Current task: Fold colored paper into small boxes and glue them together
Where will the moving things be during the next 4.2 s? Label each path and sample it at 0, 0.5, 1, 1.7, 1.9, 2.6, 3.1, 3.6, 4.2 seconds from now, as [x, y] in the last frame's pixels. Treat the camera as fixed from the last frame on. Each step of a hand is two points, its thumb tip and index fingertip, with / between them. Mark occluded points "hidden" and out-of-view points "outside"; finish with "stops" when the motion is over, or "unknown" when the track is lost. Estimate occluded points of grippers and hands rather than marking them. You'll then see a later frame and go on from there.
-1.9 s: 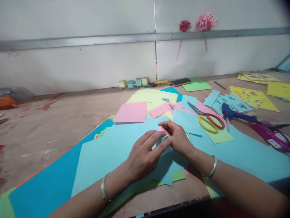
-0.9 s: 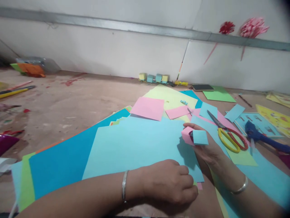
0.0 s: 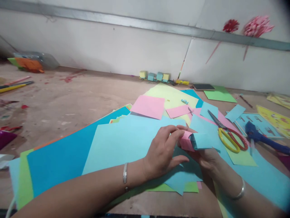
pink paper box: [187, 141] [177, 136] [174, 132] [173, 130] [174, 130] [177, 132] [179, 132] [177, 130] [176, 138]
light blue paper box: [203, 141] [188, 135] [186, 133] [183, 129] [182, 131] hidden hidden hidden [178, 139]
left hand: [194, 159]/[186, 133] [175, 141]/[182, 130] [169, 137]/[177, 127] [172, 131]/[173, 121] [173, 133]/[175, 124] [178, 135]/[175, 123] [179, 134]/[172, 119] [176, 133]/[176, 120] [177, 131]/[182, 132]
right hand: [184, 136]/[179, 127] [182, 143]/[179, 127] [185, 136]/[183, 126] [186, 135]/[190, 133] [183, 137]/[187, 137] [182, 136]/[185, 135] [185, 131]/[185, 134] [185, 131]/[181, 136] [185, 134]/[184, 136]

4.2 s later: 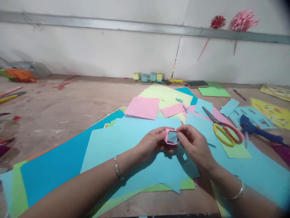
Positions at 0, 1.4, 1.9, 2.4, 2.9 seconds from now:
pink paper box: [171, 137] [163, 133] stops
light blue paper box: [172, 137] [163, 131] stops
dark blue glue gun: [252, 128] [248, 126] [271, 118] [251, 115] [228, 112]
left hand: [170, 130]/[175, 131] [163, 126]/[160, 118] [154, 120]/[155, 117] [159, 118]/[159, 114] [181, 97]/[182, 93]
right hand: [178, 132]/[177, 134] [252, 130]/[251, 127] [274, 121]/[277, 120] unknown

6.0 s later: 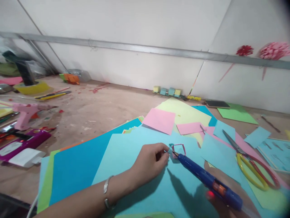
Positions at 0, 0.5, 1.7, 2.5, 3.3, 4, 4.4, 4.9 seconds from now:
dark blue glue gun: [208, 179] [208, 181] outside [282, 155] stops
small axle with blue paper wheels: [169, 150] [170, 151] [171, 148] [196, 158] [183, 146] [180, 147] stops
left hand: [165, 155]/[169, 157] [166, 155]/[169, 158] [171, 154]/[169, 153] [200, 160]/[189, 157] [180, 147]/[183, 144] [175, 149]/[177, 148] stops
right hand: [206, 192]/[203, 187] [207, 195]/[208, 194] [289, 150]/outside [194, 164]/[193, 159] [191, 151]/[186, 153] [186, 150]/[182, 152] stops

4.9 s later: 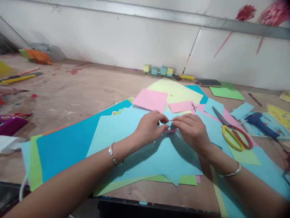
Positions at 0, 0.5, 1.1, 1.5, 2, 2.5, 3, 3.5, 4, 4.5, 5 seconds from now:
pink paper box: [170, 129] [170, 129] [169, 128] [168, 128] [169, 127] [171, 123] [173, 123] [173, 124] [168, 114] [167, 115] [178, 123]
light blue paper box: hidden hidden [168, 125] [168, 125] [168, 125] [170, 121] [174, 121] [173, 123] hidden hidden hidden
left hand: [166, 126]/[168, 124] [166, 127]/[167, 125] [167, 135]/[169, 115] [169, 131]/[169, 123] [168, 132]/[168, 125] [168, 129]/[168, 114] [170, 125]/[172, 122] [170, 127]/[171, 125] [164, 111]/[164, 113] [161, 113]/[163, 115] [170, 119]/[172, 125]
right hand: [176, 122]/[173, 125] [176, 123]/[172, 126] [175, 125]/[171, 127] [176, 125]/[170, 127] [181, 126]/[171, 122] [173, 129]/[172, 116] [173, 130]/[174, 119] [173, 130]/[173, 120] [174, 131]/[177, 112] [174, 129]/[177, 112] [176, 128]/[178, 115]

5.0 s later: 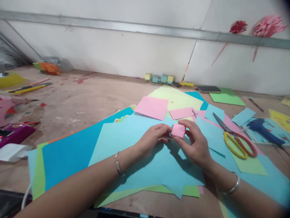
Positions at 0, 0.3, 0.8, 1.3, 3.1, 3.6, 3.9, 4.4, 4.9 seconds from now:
pink paper box: [178, 131] [180, 128] [179, 129] [175, 132] [136, 73] [137, 79] [139, 74] [140, 78] [141, 77]
left hand: [171, 127]/[173, 133] [167, 130]/[166, 131] [171, 135]/[175, 133] [174, 136]/[173, 135] unknown
right hand: [176, 136]/[178, 123] [182, 129]/[180, 119] [181, 130]/[177, 120] [180, 128]/[173, 123] [136, 73]/[137, 69] [136, 77]/[137, 74] [139, 74]/[140, 72] [139, 76]/[140, 74] [138, 72]/[138, 73]

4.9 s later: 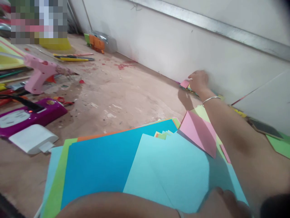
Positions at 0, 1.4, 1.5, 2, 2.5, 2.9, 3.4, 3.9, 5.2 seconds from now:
left hand: outside outside outside [266, 217]/[223, 150] outside/[252, 192] [259, 195]/[233, 175] [256, 195]/[239, 181] [233, 171]/[233, 175] outside/[252, 203]
right hand: [188, 79]/[187, 80] outside/[285, 210] outside outside [288, 213]/[272, 201] outside/[274, 196] outside outside outside

